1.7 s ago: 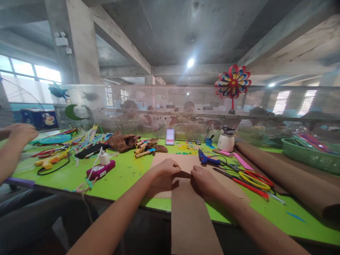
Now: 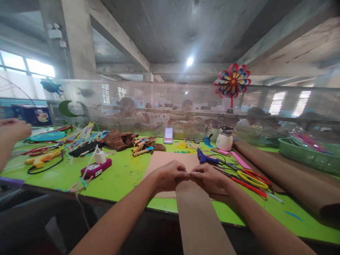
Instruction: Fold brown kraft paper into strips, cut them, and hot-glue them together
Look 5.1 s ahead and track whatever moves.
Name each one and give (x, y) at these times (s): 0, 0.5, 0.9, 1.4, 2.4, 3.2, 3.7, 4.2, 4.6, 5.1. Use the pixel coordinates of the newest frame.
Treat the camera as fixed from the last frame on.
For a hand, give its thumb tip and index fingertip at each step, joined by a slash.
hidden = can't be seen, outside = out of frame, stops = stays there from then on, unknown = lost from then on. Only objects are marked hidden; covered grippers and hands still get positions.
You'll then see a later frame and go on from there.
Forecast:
pleated brown kraft paper strip: (198, 215) (192, 216) (190, 215) (191, 211) (182, 210) (178, 211) (186, 213) (185, 215) (185, 215) (189, 191)
left hand: (192, 177)/(186, 180) (186, 176)/(180, 179) (187, 174)/(180, 176) (182, 170)/(179, 173) (187, 169)/(190, 171) (190, 173)/(185, 178) (188, 177)/(188, 177) (188, 179)/(189, 178) (187, 179)/(189, 178) (185, 178)/(187, 179)
right hand: (191, 176)/(194, 182) (193, 176)/(199, 181) (193, 174)/(201, 180) (196, 171)/(204, 179) (196, 175)/(190, 168) (190, 176)/(190, 181) (190, 177)/(191, 179) (193, 178)/(194, 180) (192, 178)/(195, 181) (197, 184)/(196, 184)

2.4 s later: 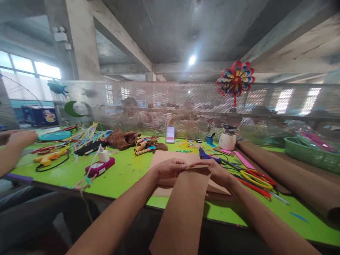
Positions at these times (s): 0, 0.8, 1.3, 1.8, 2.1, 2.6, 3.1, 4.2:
pleated brown kraft paper strip: (183, 209) (179, 210) (187, 213) (187, 214) (187, 214) (190, 191) (191, 196) (198, 217)
left hand: (188, 169)/(191, 170) (191, 172)/(186, 178) (190, 177)/(189, 177) (189, 178)/(190, 177) (189, 178)/(190, 177) (186, 178)/(188, 178) (183, 178)/(184, 179) (189, 167)/(182, 176)
right hand: (198, 174)/(191, 167) (191, 175)/(192, 180) (192, 177)/(193, 178) (194, 178)/(195, 180) (194, 177)/(196, 180) (199, 184)/(197, 183) (202, 181)/(201, 183) (200, 178)/(196, 178)

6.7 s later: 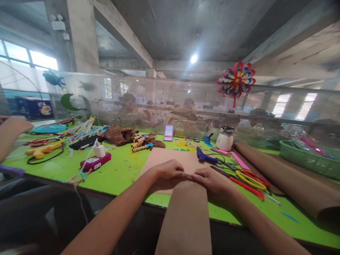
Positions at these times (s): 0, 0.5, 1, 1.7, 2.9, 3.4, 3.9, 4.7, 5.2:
pleated brown kraft paper strip: (187, 216) (190, 214) (193, 208) (208, 185) (184, 187) (185, 198) (184, 205) (193, 213) (188, 214)
left hand: (188, 177)/(181, 180) (188, 174)/(181, 178) (184, 168)/(179, 172) (183, 161)/(183, 166) (180, 175)/(182, 175) (173, 176)/(180, 177) (176, 178)/(181, 178) (188, 169)/(180, 176) (188, 175)/(183, 178)
right hand: (192, 177)/(198, 186) (196, 174)/(204, 181) (204, 163)/(199, 162) unknown

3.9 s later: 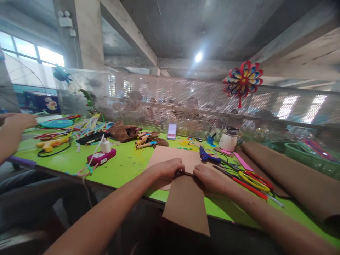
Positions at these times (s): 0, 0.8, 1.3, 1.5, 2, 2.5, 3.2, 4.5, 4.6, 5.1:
pleated brown kraft paper strip: (186, 202) (195, 209) (190, 210) (189, 212) (198, 210) (199, 208) (190, 191) (198, 193) (199, 194) (196, 195)
flat brown kraft paper strip: (266, 176) (266, 176) (266, 176) (266, 176) (266, 176) (266, 176) (266, 176) (266, 176) (300, 175) (259, 150)
left hand: (179, 175)/(183, 175) (191, 167)/(183, 174) (190, 173)/(186, 176) (193, 174)/(187, 178) (197, 174)/(195, 177) (191, 175)/(190, 176) (191, 167)/(186, 172) stops
right hand: (197, 185)/(197, 181) (199, 176)/(197, 178) (199, 176)/(198, 179) (198, 177)/(198, 178) (199, 172)/(200, 177) (197, 172)/(199, 176) (195, 165)/(193, 168) unknown

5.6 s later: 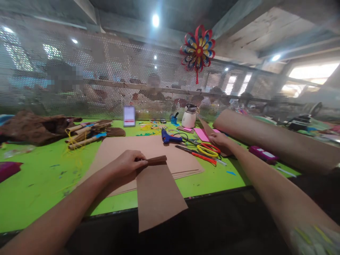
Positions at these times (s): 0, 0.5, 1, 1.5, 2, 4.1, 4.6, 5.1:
flat brown kraft paper strip: (214, 137) (211, 136) (228, 138) (234, 138) (235, 139) hidden hidden hidden
scissors with yellow and red handles: (207, 149) (207, 149) (207, 149) (207, 149) (207, 149) (224, 140) (227, 144) (227, 144)
right hand: (209, 138)/(211, 137) (205, 139)/(205, 136) (213, 139)/(214, 137) (221, 140)/(223, 138) (221, 138)/(223, 137) (219, 137)/(220, 138) (156, 161)/(156, 157) (156, 166)/(160, 170)

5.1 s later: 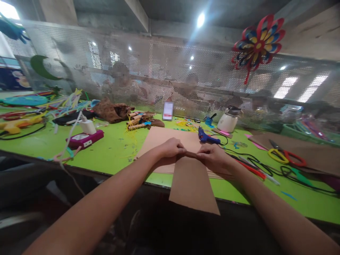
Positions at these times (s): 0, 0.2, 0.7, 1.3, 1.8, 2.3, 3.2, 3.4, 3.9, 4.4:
pleated brown kraft paper strip: (192, 182) (194, 182) (191, 188) (197, 191) (218, 182) (190, 187) (188, 183) (184, 185) (189, 173) (188, 180)
left hand: (186, 153)/(182, 157) (185, 152)/(183, 156) (191, 152)/(186, 156) (194, 159)/(193, 162) (188, 139)/(189, 148) (184, 154)/(183, 155) (181, 154)/(185, 156) (184, 155)/(184, 155) (182, 154)/(183, 155) (179, 154)/(181, 156)
right hand: (196, 156)/(198, 161) (196, 155)/(199, 160) (202, 152)/(198, 153) (203, 162)/(197, 159) (193, 156)/(192, 160) (189, 156)/(189, 159) (197, 157)/(196, 161) (190, 155)/(190, 158) (197, 158)/(197, 159) (198, 160)/(199, 162)

